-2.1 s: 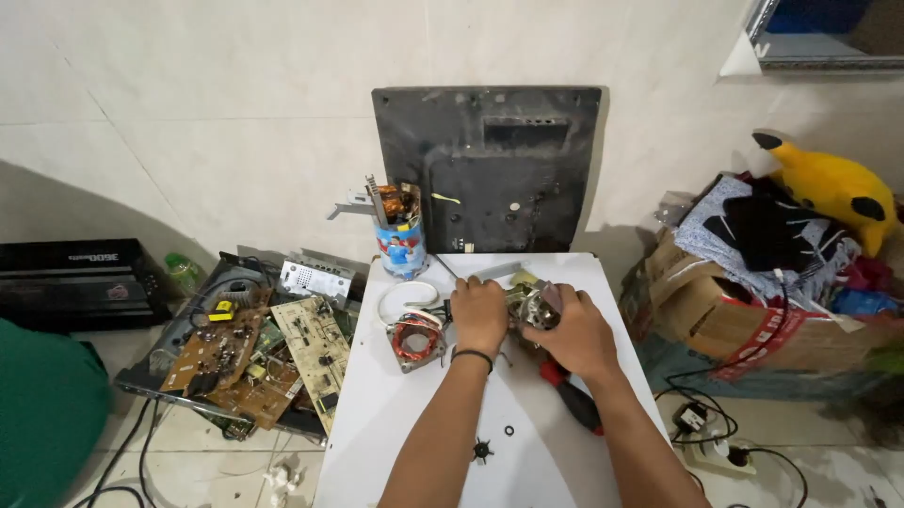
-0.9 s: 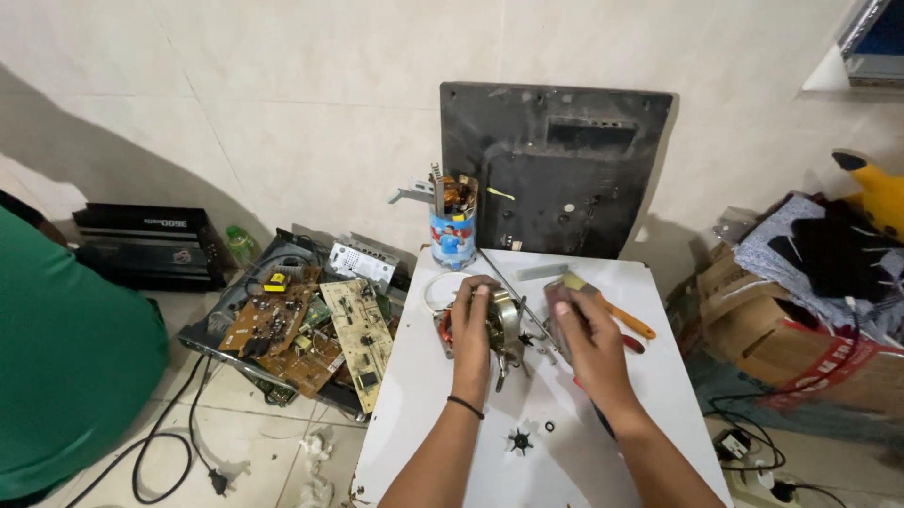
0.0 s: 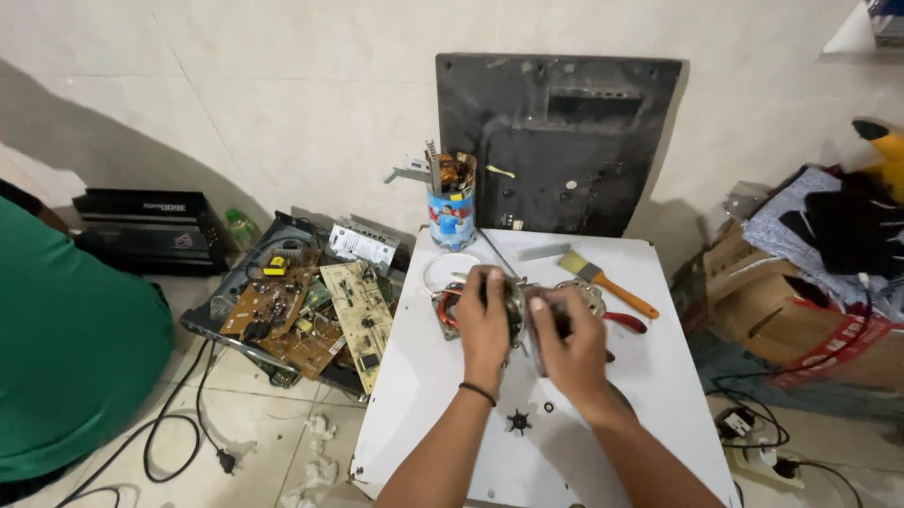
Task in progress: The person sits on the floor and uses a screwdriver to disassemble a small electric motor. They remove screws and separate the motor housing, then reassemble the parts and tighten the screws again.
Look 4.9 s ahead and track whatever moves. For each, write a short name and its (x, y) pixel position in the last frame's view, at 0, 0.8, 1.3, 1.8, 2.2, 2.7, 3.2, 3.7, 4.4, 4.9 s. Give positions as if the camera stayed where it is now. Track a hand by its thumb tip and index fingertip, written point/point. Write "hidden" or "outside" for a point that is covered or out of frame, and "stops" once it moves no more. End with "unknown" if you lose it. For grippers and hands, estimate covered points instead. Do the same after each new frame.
metal motor housing with gearbox: (508, 310) (517, 316) (529, 320) (527, 322) (519, 320) (515, 321) (517, 328) (507, 318) (518, 314) (520, 314)
folded brown sandpaper: (537, 325) (538, 327) (547, 320) (547, 308) (538, 324) (530, 330) (536, 332) (527, 327) (535, 318) (536, 315)
left hand: (495, 274)/(505, 274) (499, 272)/(509, 277) (521, 284)/(530, 292) (517, 286)/(523, 291) (506, 279)/(519, 285) (507, 277)/(522, 290) (500, 285)/(523, 283) (500, 271)/(503, 264) (514, 289)/(530, 261) (510, 296)/(533, 268)
right hand: (530, 304)/(535, 304) (532, 305)/(539, 315) (547, 291)/(549, 297) (542, 289)/(547, 296) (532, 297)/(537, 305) (542, 293)/(539, 309) (545, 296)/(536, 302) (530, 303)/(525, 305) (541, 293)/(544, 299) (543, 286)/(543, 298)

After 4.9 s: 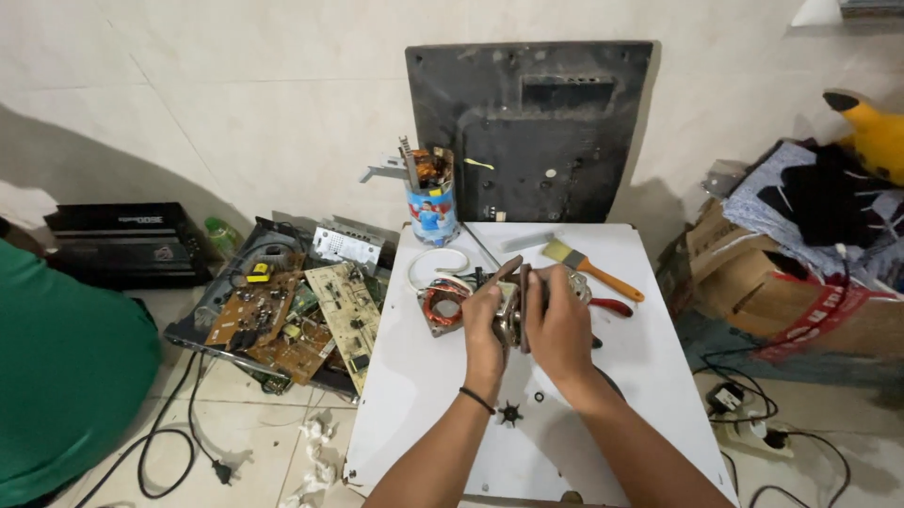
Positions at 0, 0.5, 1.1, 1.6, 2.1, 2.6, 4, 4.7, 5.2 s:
metal motor housing with gearbox: (508, 308) (510, 315) (486, 308) (483, 304) (483, 304) (486, 305) (494, 308) stops
folded brown sandpaper: (525, 308) (527, 311) (513, 331) (527, 302) (520, 318) (522, 317) (521, 339) (524, 337) (521, 344)
left hand: (498, 291)/(519, 261) (499, 295)/(519, 261) (464, 290)/(487, 252) (459, 285)/(481, 247) (459, 286)/(481, 248) (470, 287)/(490, 252) (481, 293)/(496, 253) stops
right hand: (530, 278)/(532, 290) (522, 292)/(532, 308) (505, 299)/(514, 311) (514, 301)/(521, 276) (504, 310)/(501, 300) (509, 311)/(504, 303) (509, 299)/(511, 304) (519, 297)/(520, 302) (514, 301)/(515, 311)

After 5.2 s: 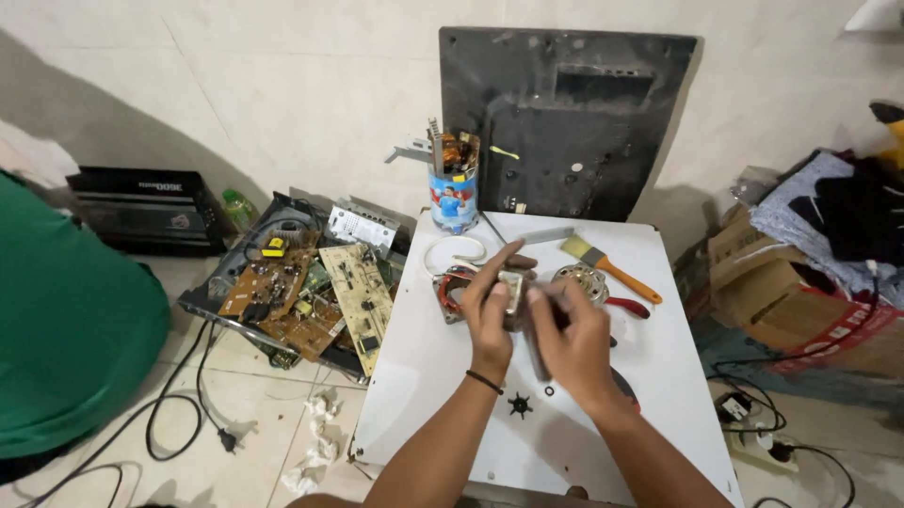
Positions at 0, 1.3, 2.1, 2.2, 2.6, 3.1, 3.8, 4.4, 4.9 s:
folded brown sandpaper: (537, 333) (540, 330) (540, 333) (531, 341) (537, 329) (547, 301) (547, 311) stops
left hand: (503, 283)/(523, 242) (508, 290)/(527, 247) (507, 292)/(528, 246) (499, 286)/(521, 243) (486, 280)/(513, 239) (469, 271)/(509, 245) (482, 273)/(518, 254) (478, 275)/(513, 253) (494, 273)/(529, 261)
right hand: (533, 289)/(533, 299) (537, 292)/(537, 297) (538, 291)/(536, 302) (523, 306)/(528, 311) (537, 290)/(534, 293) (530, 294)/(535, 283) stops

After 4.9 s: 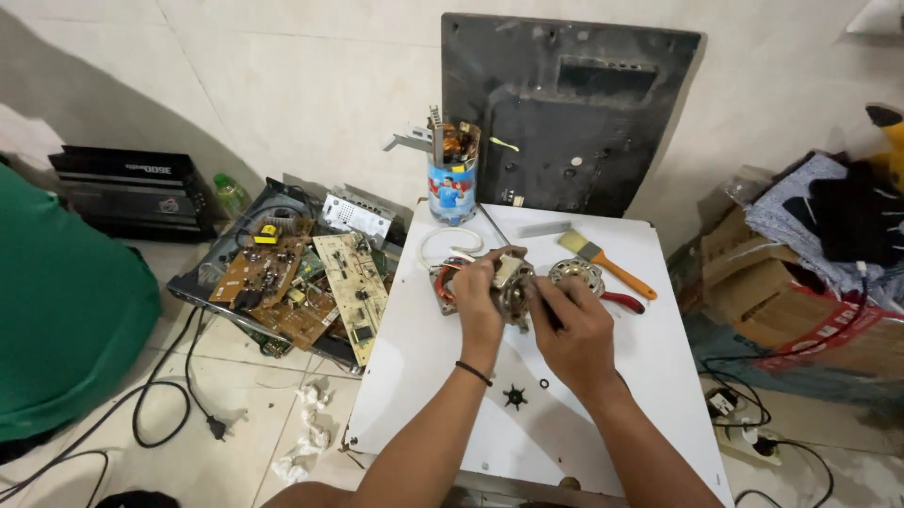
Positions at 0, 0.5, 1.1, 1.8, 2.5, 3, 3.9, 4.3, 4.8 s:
folded brown sandpaper: (545, 305) (547, 304) (545, 302) (532, 332) (536, 316) (539, 308) (533, 312) (554, 296) (536, 311)
left hand: (493, 262)/(529, 252) (493, 261)/(523, 253) (484, 261)/(517, 243) (486, 281)/(499, 241) (482, 279)/(501, 248) (481, 275)/(503, 249) (479, 273)/(507, 247) (477, 270)/(517, 247) (475, 271)/(505, 248)
right hand: (531, 288)/(531, 282) (533, 290)/(532, 281) (532, 287)/(530, 281) (528, 295)/(514, 302) (519, 301)/(515, 291) (524, 296)/(526, 282) (522, 301)/(521, 290) (536, 284)/(544, 279) (535, 289)/(545, 295)

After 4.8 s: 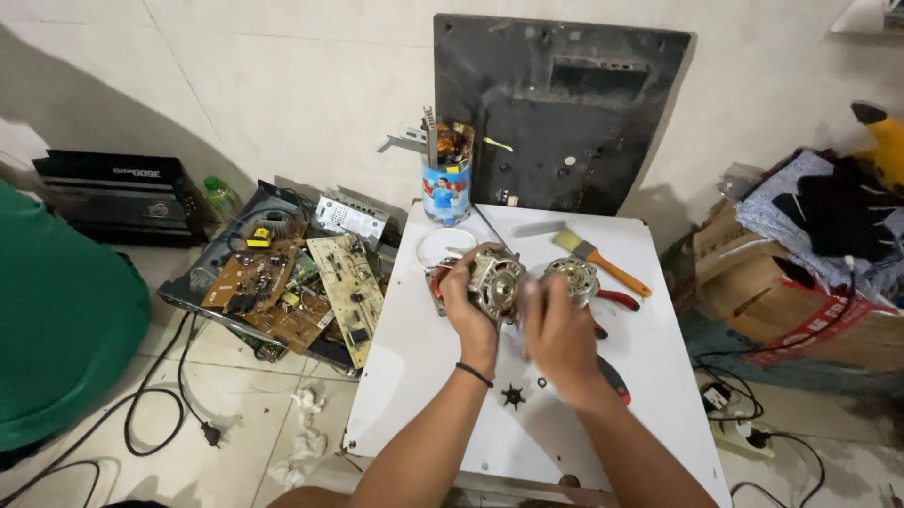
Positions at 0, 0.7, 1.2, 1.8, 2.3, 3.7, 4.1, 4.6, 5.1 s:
metal motor housing with gearbox: (497, 285) (499, 285) (499, 290) (501, 289) (500, 292) (516, 290) stops
folded brown sandpaper: (528, 310) (524, 318) (531, 306) (521, 319) (529, 311) (520, 333) (538, 309) (537, 315) (555, 315)
left hand: (467, 272)/(498, 248) (466, 263)/(481, 254) (469, 258)/(483, 252) (467, 260)/(483, 251) (475, 259)/(493, 249) (488, 273)/(529, 259) (493, 273)/(531, 257) (494, 274)/(534, 256) (506, 285)/(529, 249)
right hand: (528, 289)/(537, 294) (516, 294)/(529, 297) (532, 278)/(545, 283) (518, 297)/(532, 303) (520, 287)/(537, 291) (510, 306)/(526, 312) (540, 280)/(552, 288) (531, 295)/(541, 303) (565, 277)/(560, 286)

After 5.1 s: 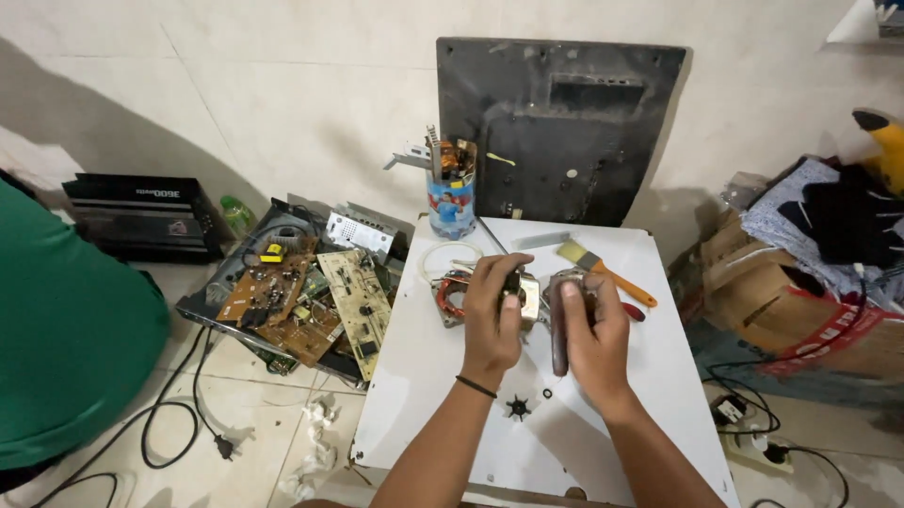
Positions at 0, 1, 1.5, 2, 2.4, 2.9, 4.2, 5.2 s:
metal motor housing with gearbox: (524, 299) (534, 305) (527, 299) (528, 299) (534, 298) (536, 301) (531, 328) (518, 309)
folded brown sandpaper: (561, 322) (554, 314) (549, 328) (551, 327) (557, 314) (553, 323) (580, 325) (567, 296)
left hand: (511, 292)/(533, 257) (529, 318)/(543, 277) (524, 310)/(539, 270) (523, 310)/(539, 273) (530, 311)/(543, 274) (525, 317)/(544, 279) (514, 302)/(549, 292) (483, 265)/(519, 270)
right hand: (570, 285)/(565, 293) (553, 275)/(567, 286) (537, 291)/(552, 307) (545, 291)/(556, 306) (554, 281)/(560, 297) (548, 284)/(559, 300) (589, 289)/(575, 295) (530, 306)/(556, 310)

